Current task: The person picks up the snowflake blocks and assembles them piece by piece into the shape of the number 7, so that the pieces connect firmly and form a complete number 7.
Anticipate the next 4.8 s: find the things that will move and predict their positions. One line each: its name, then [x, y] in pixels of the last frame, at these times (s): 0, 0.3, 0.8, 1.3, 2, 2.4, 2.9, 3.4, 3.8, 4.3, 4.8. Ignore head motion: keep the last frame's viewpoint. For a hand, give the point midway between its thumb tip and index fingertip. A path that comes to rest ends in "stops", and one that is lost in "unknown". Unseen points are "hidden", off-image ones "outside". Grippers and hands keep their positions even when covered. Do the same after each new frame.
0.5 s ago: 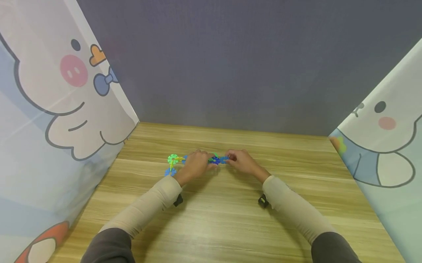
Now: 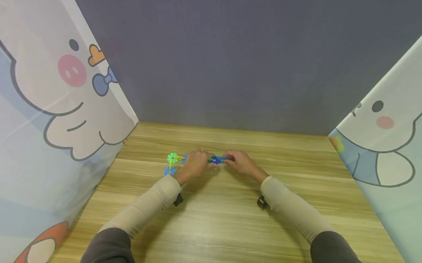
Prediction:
multicolored snowflake block chain: [194, 159] [193, 158] [189, 159] [187, 164] [188, 169] [186, 166] [185, 162] [186, 161] stops
blue snowflake block: [223, 159] [221, 158] [217, 162] [216, 168] [216, 172] [215, 168] [213, 164] [214, 162] [216, 161] stops
green snowflake block: [214, 155] [214, 155] [214, 155] [214, 155] [212, 157] [212, 157] [215, 156] [220, 158] [222, 159] stops
left hand: [215, 163] [215, 163] [210, 166] [209, 171] [210, 176] [207, 171] [207, 167] [208, 166] stops
right hand: [223, 163] [221, 163] [217, 166] [220, 164] [213, 155] [211, 157] [214, 158] [221, 159] [222, 161] stops

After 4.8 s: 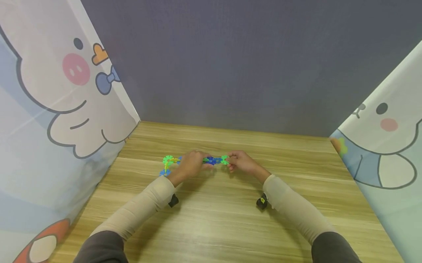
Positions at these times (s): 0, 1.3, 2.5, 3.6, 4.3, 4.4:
multicolored snowflake block chain: [190, 160] [191, 159] [189, 158] [178, 156] stops
blue snowflake block: [218, 160] [217, 160] [215, 159] [203, 155] stops
green snowflake block: [225, 160] [223, 160] [221, 159] [209, 156] stops
left hand: [212, 164] [211, 163] [220, 162] [207, 158] stops
right hand: [226, 161] [224, 163] [220, 162] [220, 157] [208, 160] [207, 160]

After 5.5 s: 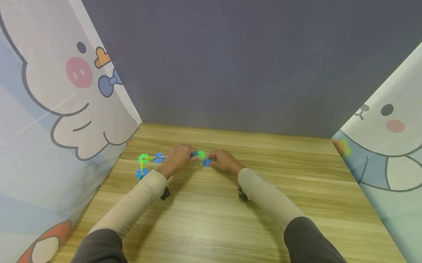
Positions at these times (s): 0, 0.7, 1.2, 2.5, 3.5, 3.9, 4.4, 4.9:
multicolored snowflake block chain: [171, 157] [172, 157] [173, 158] [179, 158] [183, 155] [184, 154] [190, 151] [201, 148]
blue snowflake block: [196, 154] [198, 154] [199, 155] [203, 156] [207, 154] [207, 154] [211, 153] [220, 151]
green snowflake block: [201, 155] [203, 155] [204, 156] [209, 157] [213, 156] [213, 155] [217, 154] [226, 154]
blue snowflake block: [207, 162] [211, 161] [214, 158] [216, 155] [218, 154] [219, 155] [225, 153] [232, 154]
left hand: [198, 156] [200, 157] [201, 158] [206, 160] [210, 157] [209, 156] [204, 152] [193, 142]
right hand: [207, 164] [211, 164] [213, 160] [213, 159] [217, 159] [218, 159] [223, 159] [232, 160]

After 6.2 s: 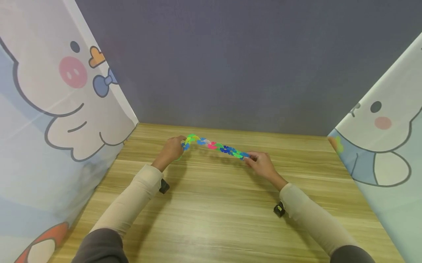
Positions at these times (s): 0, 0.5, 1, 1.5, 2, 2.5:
multicolored snowflake block chain: [212, 145] [214, 147] [219, 152] [229, 160] [233, 169] [235, 172]
blue snowflake block: [231, 151] [233, 156] [236, 164] [239, 178] [236, 188] [236, 192]
green snowflake block: [238, 155] [239, 158] [240, 169] [241, 184] [236, 196] [235, 199]
blue snowflake block: [245, 155] [247, 160] [248, 173] [246, 191] [240, 204] [238, 207]
left hand: [180, 144] [183, 143] [192, 140] [208, 141] [221, 145] [222, 147]
right hand: [247, 163] [246, 166] [246, 176] [245, 197] [238, 210] [236, 216]

